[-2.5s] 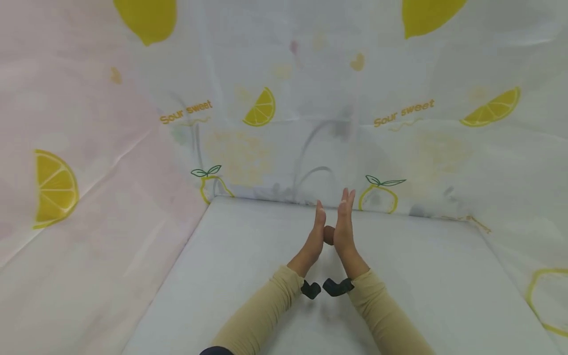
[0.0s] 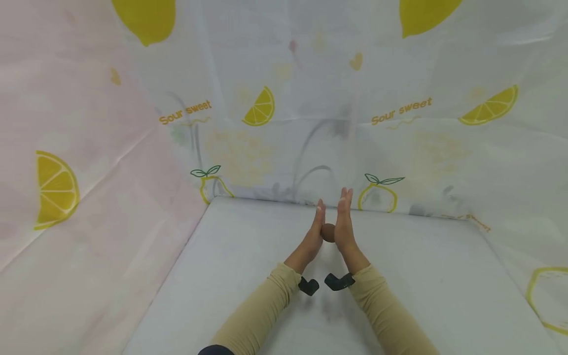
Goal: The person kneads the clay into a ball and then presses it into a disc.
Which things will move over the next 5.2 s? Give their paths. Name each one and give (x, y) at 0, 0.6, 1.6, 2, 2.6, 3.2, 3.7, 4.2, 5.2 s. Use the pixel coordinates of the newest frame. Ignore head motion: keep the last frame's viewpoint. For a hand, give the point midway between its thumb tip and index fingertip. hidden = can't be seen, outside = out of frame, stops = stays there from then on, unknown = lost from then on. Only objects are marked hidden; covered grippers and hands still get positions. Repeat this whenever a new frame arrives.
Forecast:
left hand: (315, 203) (310, 196) (307, 197) (312, 203) (306, 197) (314, 202) (312, 195) (317, 203) (312, 203)
right hand: (342, 196) (333, 207) (332, 209) (337, 196) (330, 203) (338, 195) (333, 209) (338, 198) (338, 200)

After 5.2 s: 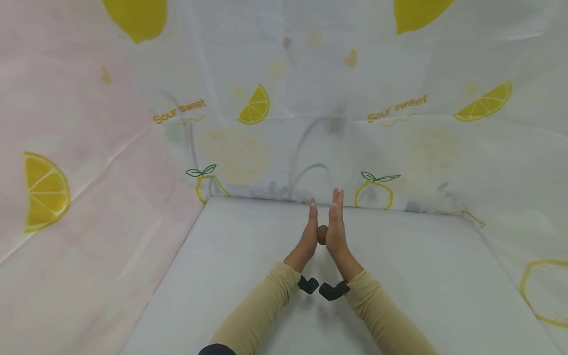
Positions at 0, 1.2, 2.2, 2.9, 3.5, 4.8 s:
right hand: (334, 198) (339, 195) (332, 199) (328, 210) (341, 193) (325, 209)

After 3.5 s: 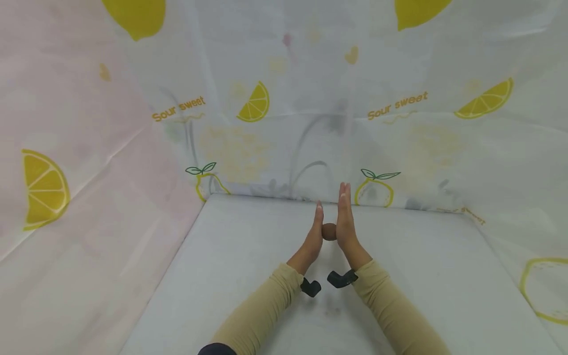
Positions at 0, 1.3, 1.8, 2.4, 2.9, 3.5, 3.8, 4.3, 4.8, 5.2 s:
brown clay lump: (329, 232) (319, 236) (321, 237) (334, 242) hidden hidden hidden hidden hidden hidden
left hand: (315, 205) (305, 201) (307, 204) (320, 217) (321, 222) (319, 227) (315, 227) (305, 224) (289, 219) (281, 218)
right hand: (341, 190) (325, 207) (327, 208) (337, 214) (335, 233) (330, 234) stops

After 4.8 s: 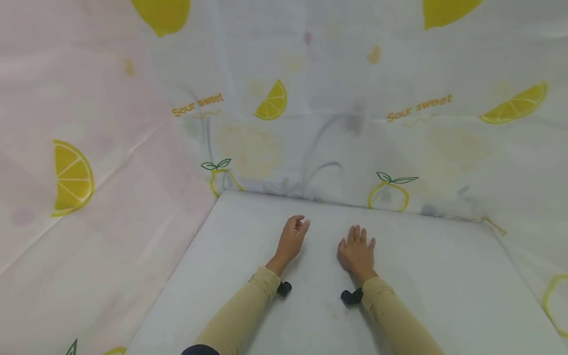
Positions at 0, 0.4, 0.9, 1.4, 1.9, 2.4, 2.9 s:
left hand: (302, 219) (293, 217) (285, 215) (279, 214) (276, 215) stops
right hand: (345, 234) (345, 232) (345, 230) (345, 228) (345, 227) (344, 227) (346, 222)

